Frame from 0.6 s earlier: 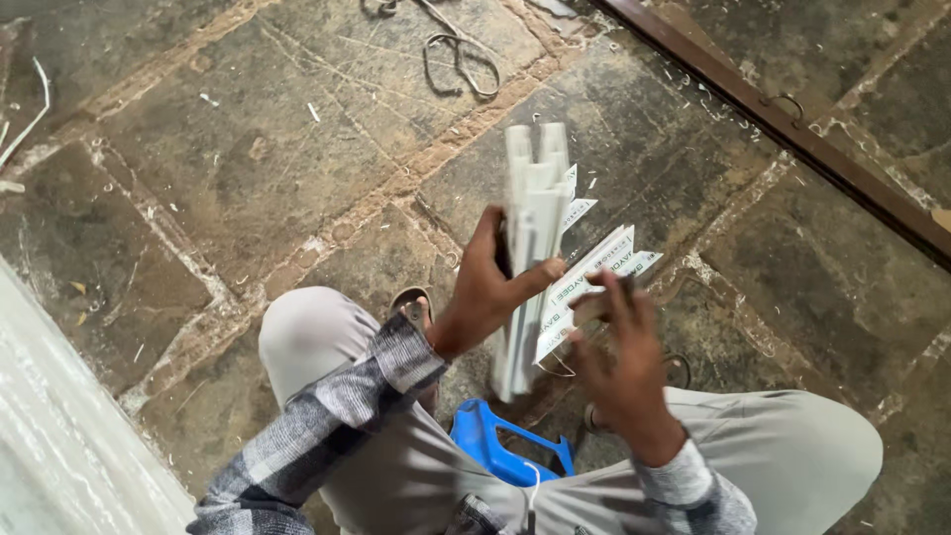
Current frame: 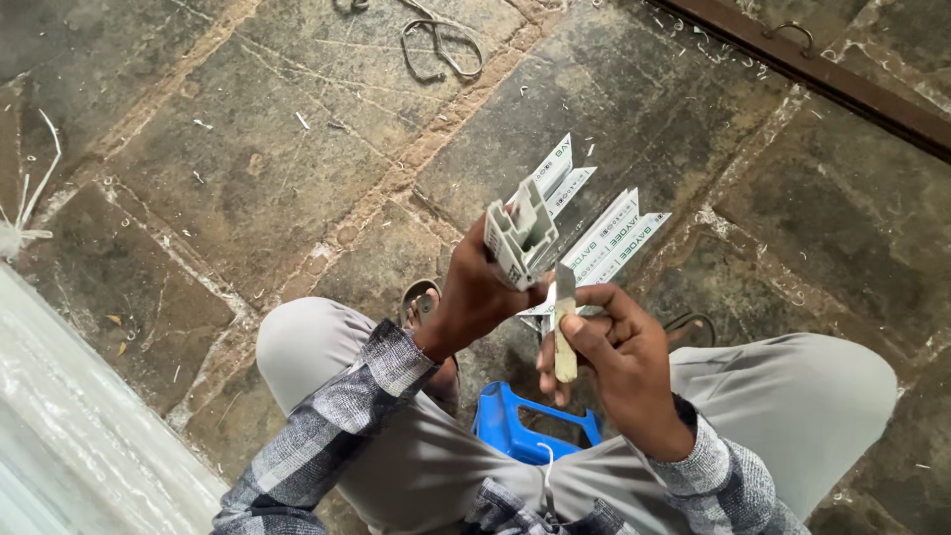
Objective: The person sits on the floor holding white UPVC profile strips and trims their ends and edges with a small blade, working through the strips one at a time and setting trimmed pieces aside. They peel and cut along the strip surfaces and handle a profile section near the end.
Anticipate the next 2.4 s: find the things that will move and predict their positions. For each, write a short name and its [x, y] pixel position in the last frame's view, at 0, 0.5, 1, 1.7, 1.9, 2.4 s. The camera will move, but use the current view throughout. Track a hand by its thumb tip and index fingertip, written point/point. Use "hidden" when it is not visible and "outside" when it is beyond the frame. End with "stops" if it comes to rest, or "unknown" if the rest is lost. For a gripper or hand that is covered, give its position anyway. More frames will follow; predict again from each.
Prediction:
left hand: [553, 284]/[523, 214] [565, 288]/[533, 218] [566, 288]/[531, 213] [565, 289]/[532, 225] [556, 275]/[524, 217] [549, 263]/[517, 209]
right hand: [575, 320]/[565, 304] [565, 321]/[555, 316] [565, 318]/[555, 316] [565, 318]/[555, 315] [564, 317]/[556, 315] [556, 302]/[548, 303]

